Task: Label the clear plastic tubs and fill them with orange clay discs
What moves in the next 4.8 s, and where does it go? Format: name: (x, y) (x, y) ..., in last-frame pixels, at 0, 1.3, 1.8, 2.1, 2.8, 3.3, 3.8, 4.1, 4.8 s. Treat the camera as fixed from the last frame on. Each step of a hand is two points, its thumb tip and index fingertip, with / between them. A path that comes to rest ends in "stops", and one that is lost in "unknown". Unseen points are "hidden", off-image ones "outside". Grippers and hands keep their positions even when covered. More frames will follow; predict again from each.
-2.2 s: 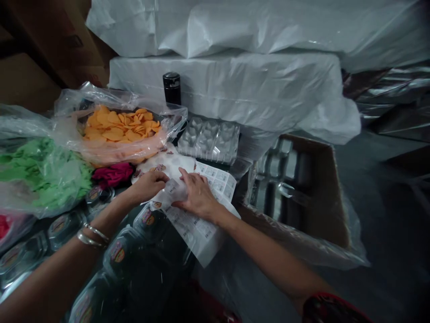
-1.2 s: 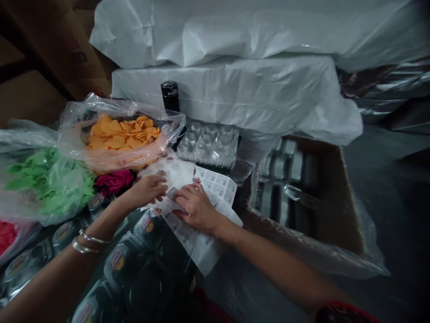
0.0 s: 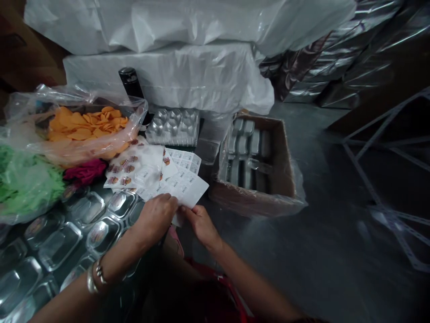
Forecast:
white sheet of barcode labels: (180, 188) (177, 191) (177, 191) (177, 191) (177, 191) (187, 185) (185, 181) (181, 191) (161, 195)
small white barcode label: hidden (143, 231) (142, 214) (142, 211) stops
small white barcode label: hidden hidden hidden hidden hidden hidden hidden (172, 173) (153, 229)
left hand: (174, 206)/(173, 211) (135, 227)/(137, 233) (134, 217)/(139, 218) (136, 216)/(140, 216) (151, 204)/(154, 199) (186, 195)/(183, 195) (181, 195)/(182, 199) (164, 174)/(166, 177) (140, 226)/(143, 224)
right hand: (180, 207)/(175, 211) (151, 239)/(152, 243) (152, 224)/(148, 199) (146, 230)/(142, 218) (205, 192)/(205, 188) (194, 197)/(192, 199) (191, 192)/(187, 199) (195, 195)/(194, 207) (146, 235)/(150, 249)

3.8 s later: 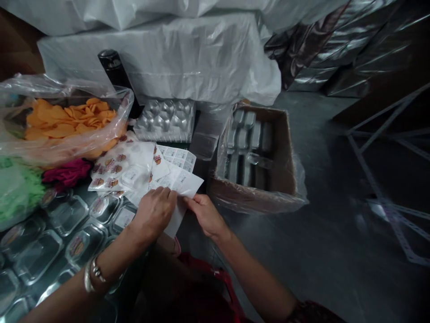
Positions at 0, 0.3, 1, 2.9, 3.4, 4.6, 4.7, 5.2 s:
white sheet of barcode labels: (175, 184) (170, 195) (143, 206) (143, 206) (174, 201) (163, 199) stops
small white barcode label: hidden (160, 175) (133, 246) hidden (61, 217) stops
small white barcode label: hidden hidden hidden hidden (189, 183) outside outside (93, 275)
left hand: (171, 199)/(173, 203) (151, 177)/(154, 179) (117, 242)/(122, 239) (60, 209)/(69, 199) (185, 185)/(183, 187) outside/(127, 315) outside (91, 275)/(101, 273)
right hand: (181, 197)/(177, 204) (186, 200)/(185, 212) (125, 253)/(130, 267) (183, 193)/(184, 186) (191, 187)/(189, 187) outside outside (126, 304)/(123, 300)

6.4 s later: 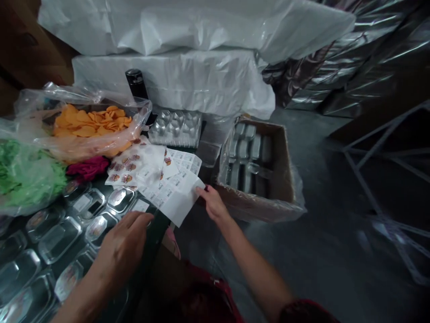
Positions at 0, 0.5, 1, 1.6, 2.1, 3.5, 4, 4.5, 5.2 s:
white sheet of barcode labels: (175, 193) (186, 202) (189, 203) (186, 200) stops
small white barcode label: hidden hidden hidden (187, 175) (176, 259) (94, 311) (99, 302) hidden hidden
left hand: (141, 226)/(150, 220) (158, 204)/(164, 202) (193, 187)/(194, 189) (183, 168)/(185, 173) (179, 282)/(179, 278) outside/(74, 321) outside/(96, 299) (159, 242)/(165, 241) (167, 222)/(169, 229)
right hand: (196, 190)/(197, 186) (207, 205)/(205, 200) (202, 189)/(202, 188) (207, 187)/(203, 183) (176, 258)/(183, 272) outside/(97, 318) outside (186, 221)/(179, 221) unknown

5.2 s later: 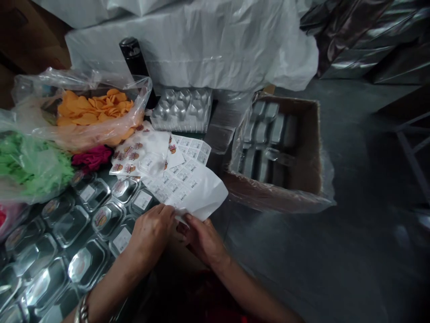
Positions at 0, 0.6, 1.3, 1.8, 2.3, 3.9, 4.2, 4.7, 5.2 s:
white sheet of barcode labels: (188, 188) (193, 189) (191, 191) (180, 191) (180, 191) (180, 191) (186, 188) (187, 186) (201, 194)
small white barcode label: hidden hidden (165, 191) (159, 253) (59, 281) (64, 224) stops
left hand: (171, 214)/(173, 220) (160, 205)/(161, 202) (150, 195)/(154, 198) (151, 292)/(151, 297) (4, 295)/(19, 298) (116, 217)/(123, 214) (185, 206)/(182, 207) (178, 202)/(178, 209) (183, 281)/(176, 282)

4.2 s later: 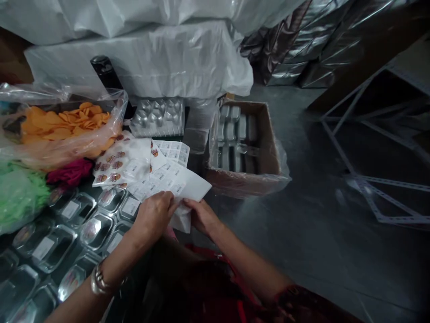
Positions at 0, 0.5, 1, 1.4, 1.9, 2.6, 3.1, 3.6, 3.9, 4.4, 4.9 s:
white sheet of barcode labels: (173, 187) (173, 185) (187, 188) (175, 194) (175, 194) (175, 194) (175, 194) (175, 194) (174, 194) (170, 185) (171, 197)
small white barcode label: hidden hidden (185, 230) (156, 294) outside outside outside hidden hidden hidden hidden
left hand: (174, 202)/(172, 203) (167, 199)/(169, 206) (181, 261)/(176, 265) (136, 310)/(137, 308) outside outside outside unknown
right hand: (184, 201)/(179, 195) (180, 199)/(177, 191) (180, 244)/(189, 265) (136, 308)/(157, 317) outside outside outside (192, 231)/(186, 232) (190, 187)/(187, 185) (185, 195)/(190, 202) (193, 191)/(191, 187)

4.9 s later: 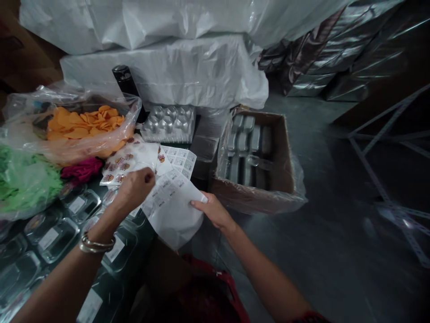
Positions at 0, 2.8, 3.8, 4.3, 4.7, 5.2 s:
white sheet of barcode labels: (172, 205) (171, 201) (169, 197) (169, 192) stops
small white barcode label: (155, 175) hidden hidden (7, 282) stops
small white barcode label: hidden hidden (171, 171) (147, 211) (27, 257) outside
left hand: (153, 181)/(155, 185) (59, 239)/(67, 233) (169, 165)/(170, 169) (142, 215)/(144, 217) (23, 274)/(36, 276) outside
right hand: (194, 202)/(192, 196) (202, 196)/(196, 196) (194, 186)/(191, 184) (143, 210)/(150, 220) (38, 250)/(60, 272) outside

